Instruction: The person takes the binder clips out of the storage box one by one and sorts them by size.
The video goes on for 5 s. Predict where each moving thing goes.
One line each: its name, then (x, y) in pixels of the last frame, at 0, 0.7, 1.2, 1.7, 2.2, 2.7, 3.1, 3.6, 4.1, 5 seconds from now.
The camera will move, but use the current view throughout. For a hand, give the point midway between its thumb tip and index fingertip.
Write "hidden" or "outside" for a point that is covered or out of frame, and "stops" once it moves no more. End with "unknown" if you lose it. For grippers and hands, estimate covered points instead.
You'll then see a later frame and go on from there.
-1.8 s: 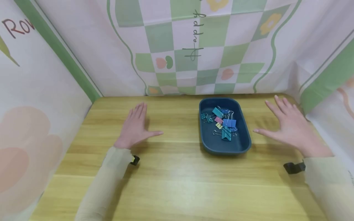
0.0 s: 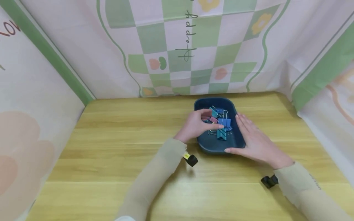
large teal binder clip: (222, 134) (224, 136) (226, 136) (221, 126) (199, 105) (179, 109) (174, 117) stops
left hand: (225, 118) (228, 131) (229, 133) (231, 121) (207, 96) (189, 99) (185, 107) (181, 105) (199, 101) (234, 104)

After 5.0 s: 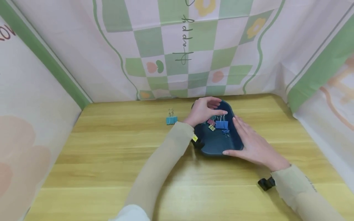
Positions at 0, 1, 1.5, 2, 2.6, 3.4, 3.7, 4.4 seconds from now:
large blue binder clip: (222, 124) (221, 124) (222, 125) (224, 128) (221, 121) (181, 93) (158, 97) (151, 120)
left hand: (231, 107) (230, 117) (228, 124) (228, 129) (227, 116) (186, 91) (164, 96) (156, 119)

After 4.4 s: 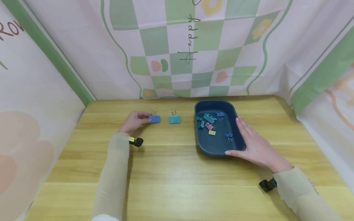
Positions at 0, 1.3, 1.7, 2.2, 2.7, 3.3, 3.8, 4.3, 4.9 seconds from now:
large teal binder clip: (210, 118) (210, 118) (210, 118) (210, 118) (210, 118) (210, 119) (209, 118) (199, 115) (168, 118)
left hand: (159, 118) (170, 102) (201, 108) (215, 113) (217, 114) (217, 116) (220, 111) (208, 105) (175, 108)

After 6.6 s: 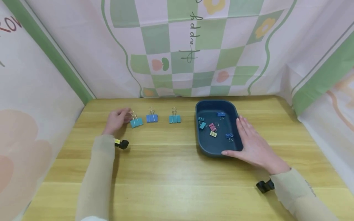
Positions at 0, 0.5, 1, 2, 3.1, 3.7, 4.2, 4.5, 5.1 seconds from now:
left hand: (137, 109) (142, 123) (137, 117) (176, 108) (214, 122) (219, 118) (217, 117) (217, 120) (216, 125)

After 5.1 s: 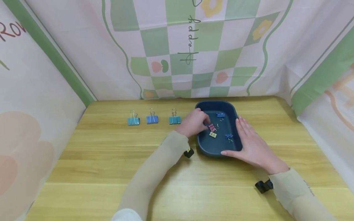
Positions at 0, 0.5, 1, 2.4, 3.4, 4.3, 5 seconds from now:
medium teal binder clip: (205, 125) (206, 124) (209, 123) (174, 129) (174, 135) stops
left hand: (216, 126) (215, 124) (217, 119) (182, 125) (191, 118) (224, 123) (226, 123)

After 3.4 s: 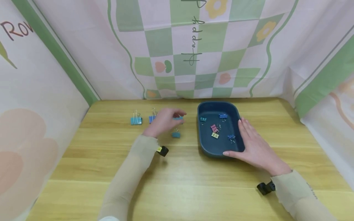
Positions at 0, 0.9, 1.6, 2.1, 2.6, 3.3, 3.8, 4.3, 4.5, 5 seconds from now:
pink binder clip: (215, 128) (215, 128) (216, 130) (215, 130) (215, 131) (216, 118) (201, 108) (174, 112) (165, 116) (154, 128)
left hand: (194, 118) (227, 123) (229, 124) (226, 127) (226, 130) (225, 118) (208, 108) (183, 112) (175, 115) (164, 128)

